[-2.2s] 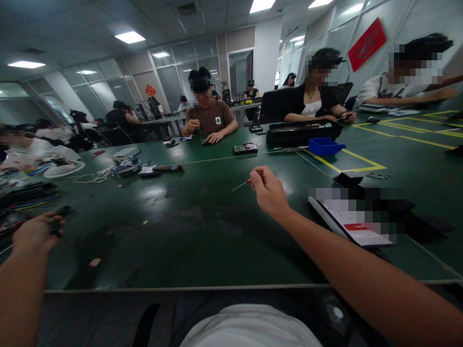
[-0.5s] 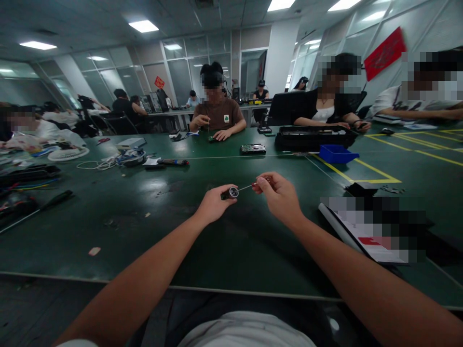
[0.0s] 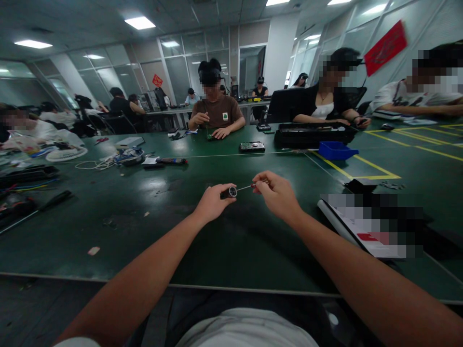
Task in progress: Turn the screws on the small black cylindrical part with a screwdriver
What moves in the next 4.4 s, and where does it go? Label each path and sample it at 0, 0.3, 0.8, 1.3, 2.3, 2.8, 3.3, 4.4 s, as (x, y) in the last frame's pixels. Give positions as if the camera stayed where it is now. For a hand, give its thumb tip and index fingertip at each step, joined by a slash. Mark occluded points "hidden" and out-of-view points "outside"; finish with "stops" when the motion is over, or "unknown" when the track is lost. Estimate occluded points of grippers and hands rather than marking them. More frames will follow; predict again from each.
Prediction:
right hand: (256, 180)/(253, 184) (255, 178)/(250, 178) (256, 176)/(255, 177) (265, 168)/(263, 175) (256, 178)/(253, 182) (257, 179)/(250, 176) (262, 171)/(260, 178) (262, 170)/(259, 177)

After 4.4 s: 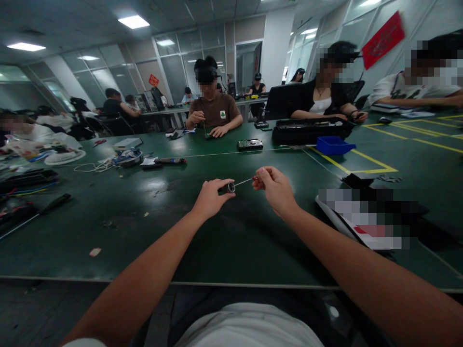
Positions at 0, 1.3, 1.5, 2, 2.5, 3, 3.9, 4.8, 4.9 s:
right hand: (258, 167)/(256, 174) (252, 173)/(251, 182) (255, 173)/(250, 176) (253, 173)/(253, 174) (260, 166)/(258, 175) (254, 171)/(253, 176) (258, 169)/(254, 176) (255, 175)/(250, 177) (255, 173)/(250, 181)

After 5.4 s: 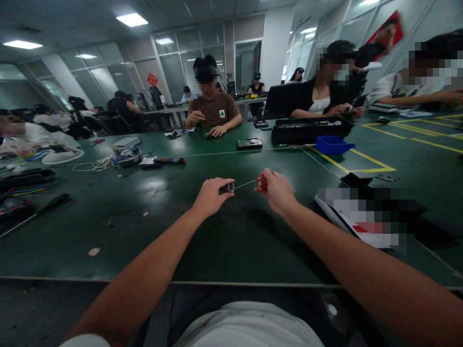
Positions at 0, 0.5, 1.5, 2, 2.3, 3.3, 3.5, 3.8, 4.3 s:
left hand: (232, 194)/(235, 181) (235, 195)/(235, 182) (233, 196)/(234, 184) (233, 192)/(234, 179) (232, 195)/(234, 182) (227, 185)/(226, 176) (234, 189)/(228, 187) (237, 198)/(238, 194) (216, 177)/(219, 174)
right hand: (263, 169)/(261, 176) (258, 167)/(256, 174) (256, 172)/(250, 175) (263, 167)/(260, 175) stops

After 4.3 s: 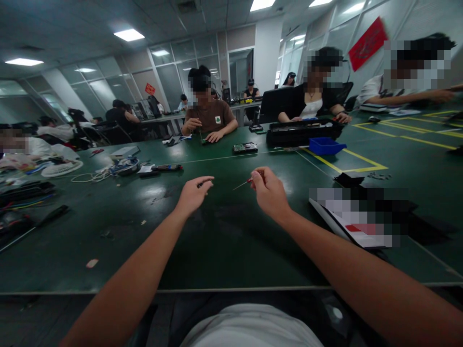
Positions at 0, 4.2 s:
left hand: (211, 183)/(214, 180) (110, 203)/(104, 202)
right hand: (254, 172)/(250, 177) (242, 178)/(242, 183)

